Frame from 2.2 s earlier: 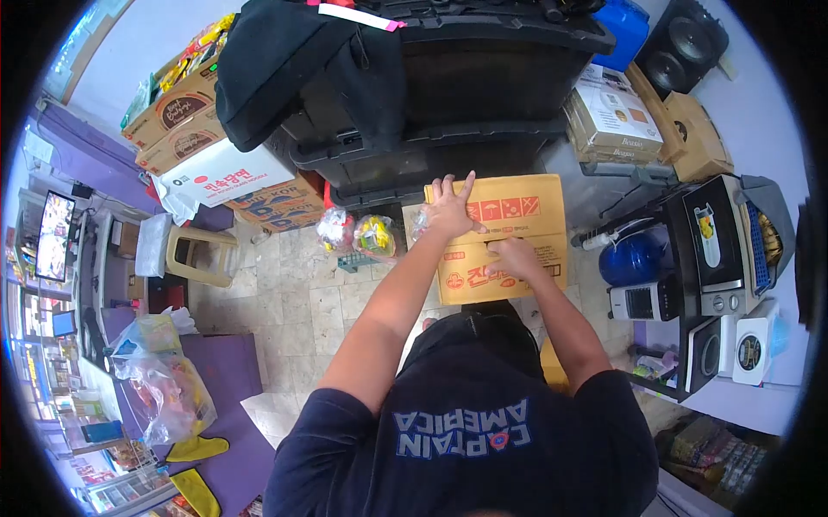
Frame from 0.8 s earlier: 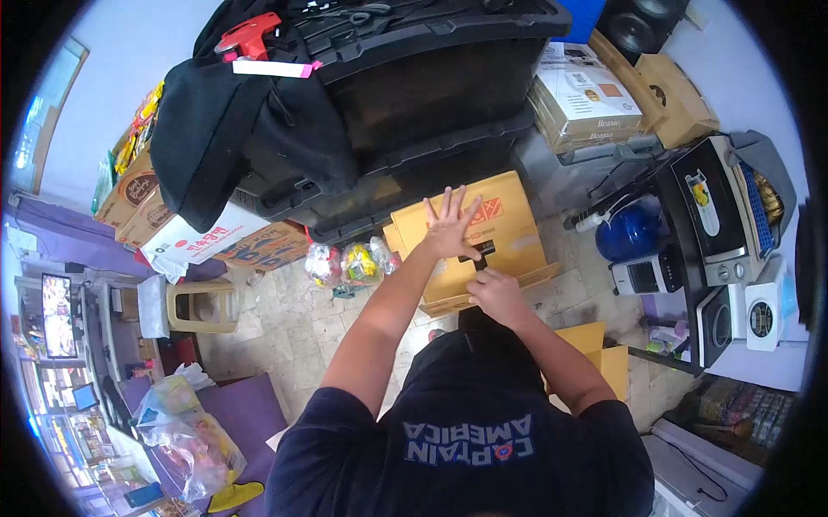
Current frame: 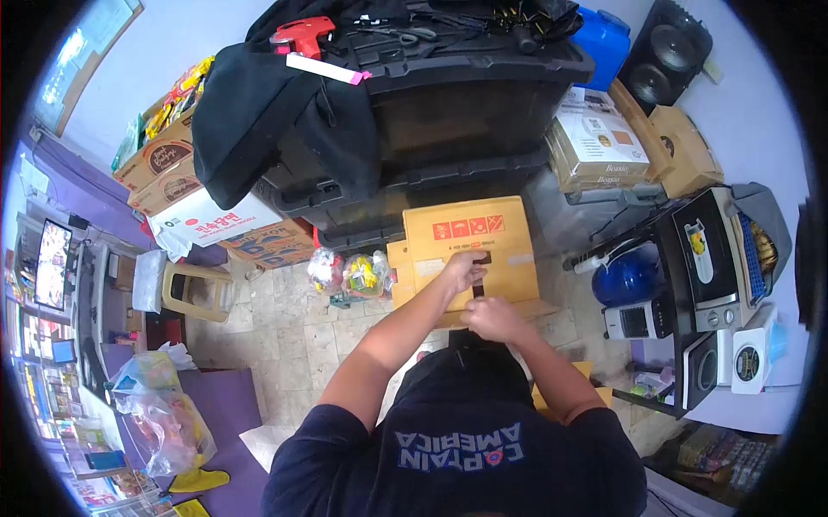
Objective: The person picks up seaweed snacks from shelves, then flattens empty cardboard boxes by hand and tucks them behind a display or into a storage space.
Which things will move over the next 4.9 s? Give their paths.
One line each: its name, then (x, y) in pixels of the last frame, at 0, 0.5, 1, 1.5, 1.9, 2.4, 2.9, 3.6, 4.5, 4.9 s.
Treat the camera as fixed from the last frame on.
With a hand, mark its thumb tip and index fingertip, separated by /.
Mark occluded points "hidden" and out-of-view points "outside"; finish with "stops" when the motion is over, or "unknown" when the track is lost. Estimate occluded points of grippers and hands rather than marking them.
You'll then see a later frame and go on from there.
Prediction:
yellow Jin Ramen cardboard box: (471, 258) (467, 280) (436, 342) (404, 370) (383, 396) (367, 382) (403, 351) (401, 363) (399, 352) (379, 371)
left hand: (482, 253)/(481, 253) (469, 256)/(473, 256) (427, 315)/(432, 315) (408, 370)/(398, 363) (383, 401)/(373, 388) (368, 375)/(355, 359) (386, 356)/(381, 341) (380, 364)/(378, 343) (413, 373)/(411, 363) (402, 398)/(394, 387)
right hand: (472, 326)/(473, 323) (457, 374)/(459, 356) (503, 311)/(507, 267) (449, 378)/(421, 363) (399, 415)/(368, 386) (385, 395)/(358, 365) (407, 381)/(385, 361) (413, 397)/(409, 386) (422, 406)/(417, 405) (412, 420)/(409, 418)

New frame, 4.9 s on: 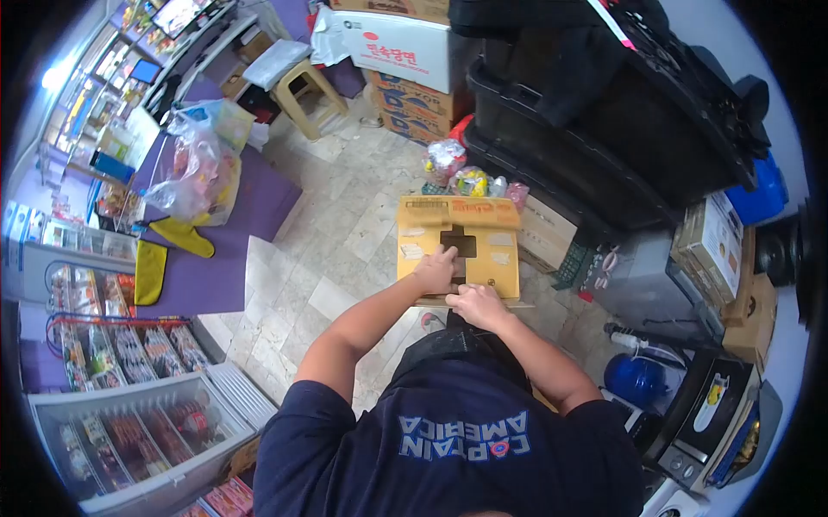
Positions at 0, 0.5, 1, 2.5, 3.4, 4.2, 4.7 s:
yellow Jin Ramen cardboard box: (459, 249) (418, 264) (434, 289) (266, 472) (208, 501) (214, 512) outside
left hand: (452, 290)/(451, 277) (381, 321)/(374, 281) (395, 364)/(383, 318) outside/(256, 507) outside (218, 513)/(214, 498) outside
right hand: (454, 310)/(452, 306) (427, 325)/(426, 320) (477, 288)/(472, 285) (248, 417)/(237, 414) (168, 456)/(164, 457) outside outside

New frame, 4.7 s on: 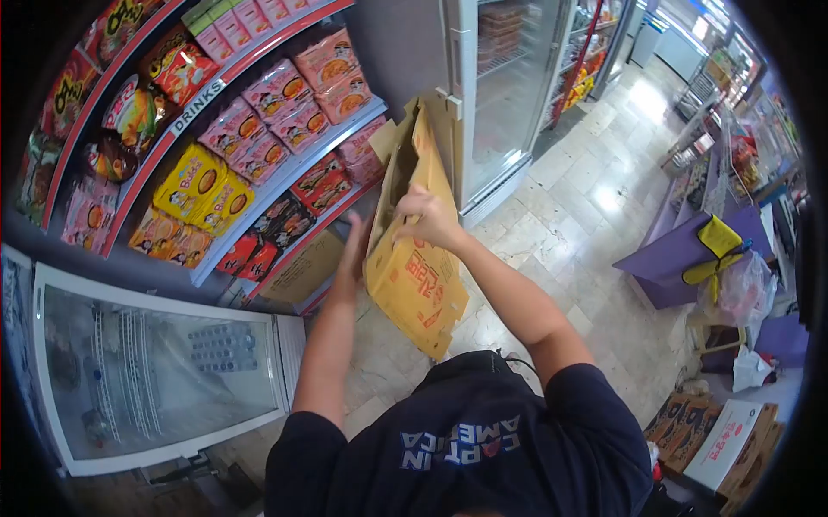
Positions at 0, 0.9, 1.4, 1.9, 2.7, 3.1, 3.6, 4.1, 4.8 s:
yellow Jin Ramen cardboard box: (414, 239) (343, 255) (315, 210) (480, 148) (417, 93) (403, 91) (418, 122) (408, 113) (415, 122)
left hand: (359, 220)/(386, 213) (280, 300)/(269, 280) (213, 297)/(193, 272) (457, 212)/(428, 191) (436, 134)/(437, 127) (423, 137)/(428, 134) (418, 135)/(430, 138) (405, 119)/(409, 127) (403, 136)/(406, 136)
right hand: (396, 237)/(403, 219) (437, 230)/(458, 180) (460, 189)/(460, 161) (574, 188)/(586, 170) (466, 149)/(468, 144) (449, 149)/(451, 143) (476, 230)/(482, 220) (448, 182)/(454, 178) (452, 196)/(453, 193)

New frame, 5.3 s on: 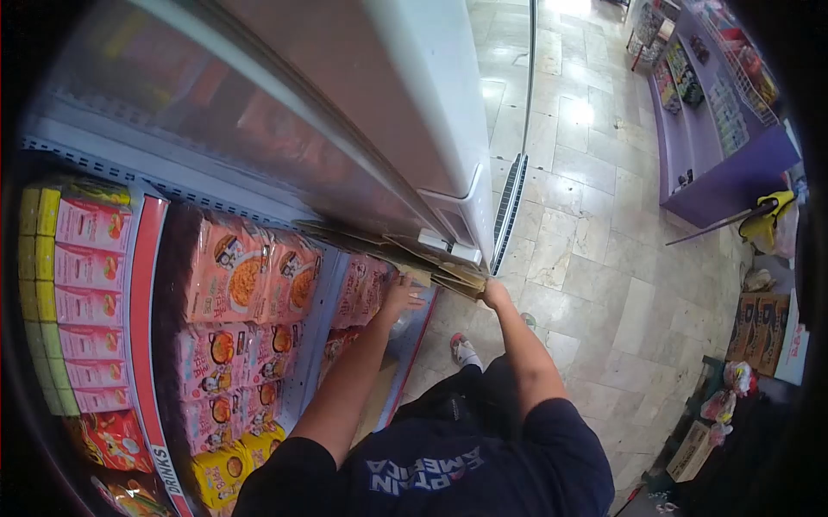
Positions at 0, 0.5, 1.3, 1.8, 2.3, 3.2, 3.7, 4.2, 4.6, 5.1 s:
yellow Jin Ramen cardboard box: (408, 261) (380, 254) (427, 280) (515, 400) hidden hidden hidden hidden hidden hidden
tan Buldak cardboard box: hidden hidden (562, 509) (562, 509) (562, 509) (556, 509) outside (700, 503) hidden hidden
left hand: (408, 271)/(414, 278) (425, 308)/(429, 308) (446, 342)/(451, 343) (613, 438)/(612, 437) (623, 504)/(619, 503) (599, 491)/(596, 489) outside (689, 489)/(692, 479) (749, 453)/(751, 444) unknown
right hand: (481, 294)/(484, 283) (447, 283)/(444, 275) (481, 314)/(487, 300) (602, 434)/(600, 429) (584, 504)/(584, 502) (560, 497)/(560, 495) outside (710, 511)/(713, 510) unknown

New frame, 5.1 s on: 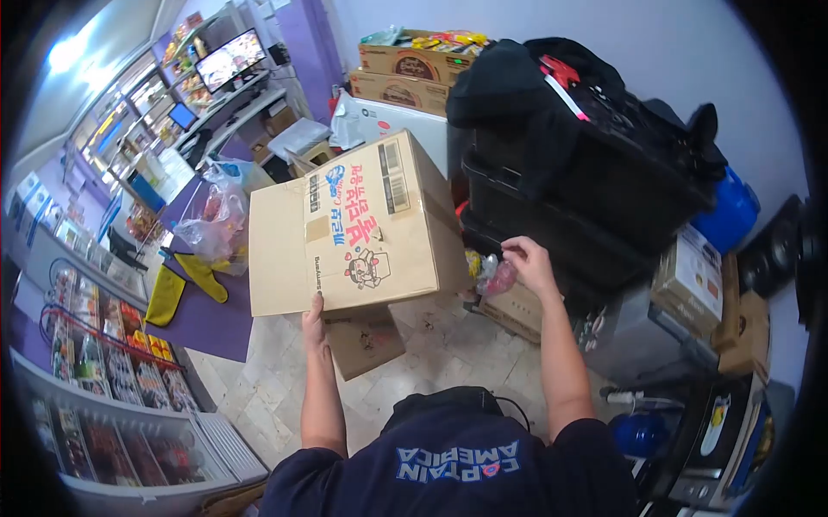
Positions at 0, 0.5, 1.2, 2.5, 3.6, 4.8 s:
tan Buldak cardboard box: (362, 239) (383, 187) (420, 176) (422, 185) (411, 193) (430, 224)
black-handled scissors: hidden (617, 108) (611, 104) (538, 195) (516, 183) (518, 157)
left hand: (314, 295)/(320, 287) (321, 258)/(335, 245) (377, 245)/(386, 232) (407, 255)/(397, 251) (398, 265)/(384, 260) (390, 277)/(383, 270)
right hand: (506, 254)/(506, 246) (602, 111)/(600, 106) (621, 114)/(619, 111) (534, 207)/(541, 202) (509, 196)/(519, 184) (516, 179)/(511, 169)

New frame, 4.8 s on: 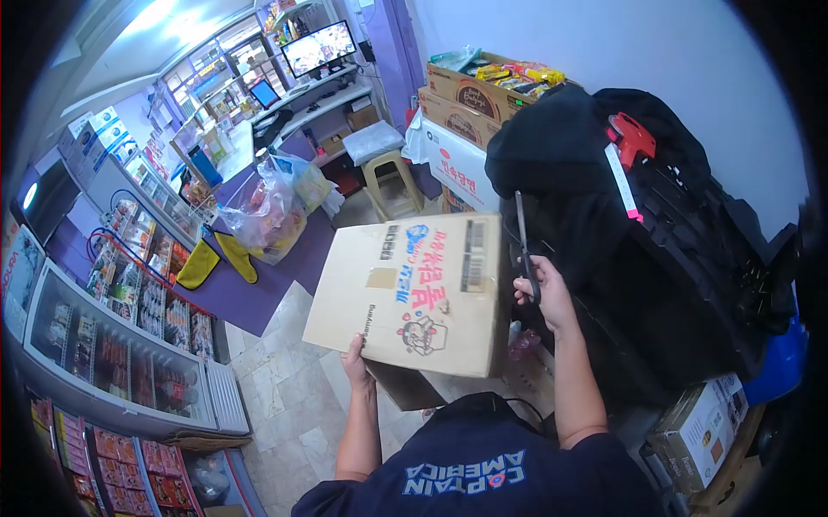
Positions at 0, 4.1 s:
black-handled scissors: (527, 255) (516, 274)
right hand: (515, 281)/(519, 264) (528, 290)/(516, 284)

